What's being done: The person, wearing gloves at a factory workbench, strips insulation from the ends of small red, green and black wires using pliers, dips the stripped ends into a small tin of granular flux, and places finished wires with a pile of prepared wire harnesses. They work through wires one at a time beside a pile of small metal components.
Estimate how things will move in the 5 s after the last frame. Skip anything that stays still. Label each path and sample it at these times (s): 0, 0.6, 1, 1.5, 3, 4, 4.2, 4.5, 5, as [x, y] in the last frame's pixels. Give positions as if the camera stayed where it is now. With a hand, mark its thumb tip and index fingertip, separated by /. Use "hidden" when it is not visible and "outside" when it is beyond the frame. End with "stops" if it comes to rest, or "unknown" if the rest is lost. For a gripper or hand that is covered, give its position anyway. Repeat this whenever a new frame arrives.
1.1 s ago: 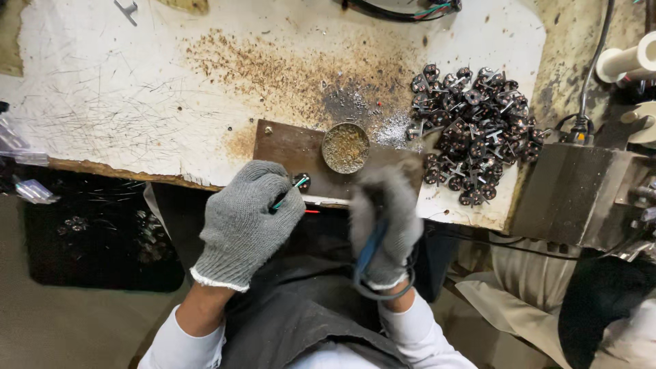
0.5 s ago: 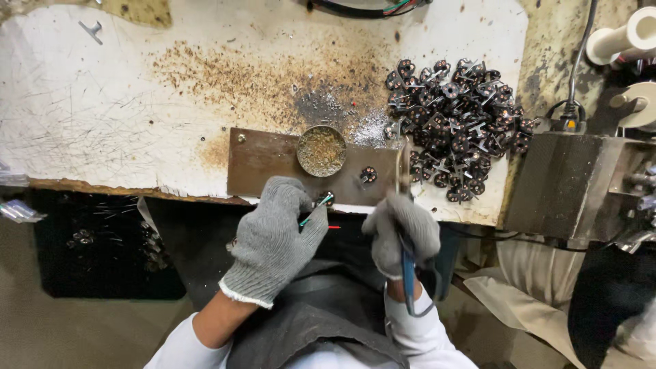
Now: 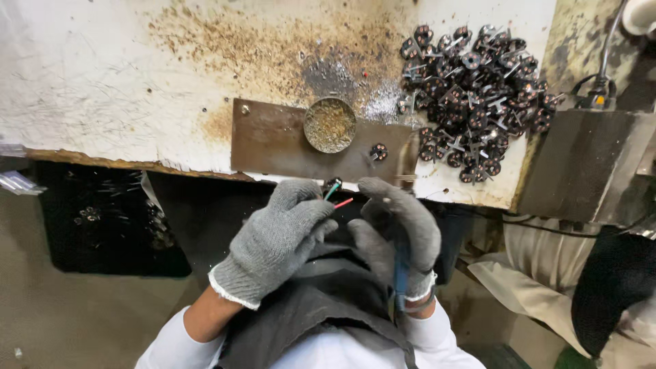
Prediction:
blue-handled soldering iron: [402, 234] [383, 227] [392, 210] [399, 182] [364, 202] [401, 228] [401, 225] [417, 218] [427, 220]
red and green wire harness with round connector: [331, 198] [344, 218] [343, 197] [334, 151] [323, 177] [326, 173] stops
left hand: [330, 228]/[326, 208] [337, 232]/[333, 216] [337, 212]/[331, 201] [335, 162]/[322, 159] [328, 189]/[316, 176] [339, 184]/[322, 174] [336, 185]/[321, 175] [333, 179]/[322, 171] [332, 179]/[322, 170]
right hand: [356, 224]/[366, 201] [349, 227]/[371, 202] [357, 201]/[384, 174] [371, 168]/[398, 151] [342, 183]/[355, 174] [375, 212]/[374, 196] [370, 218]/[372, 196] [375, 204]/[373, 196] [397, 215]/[397, 198]

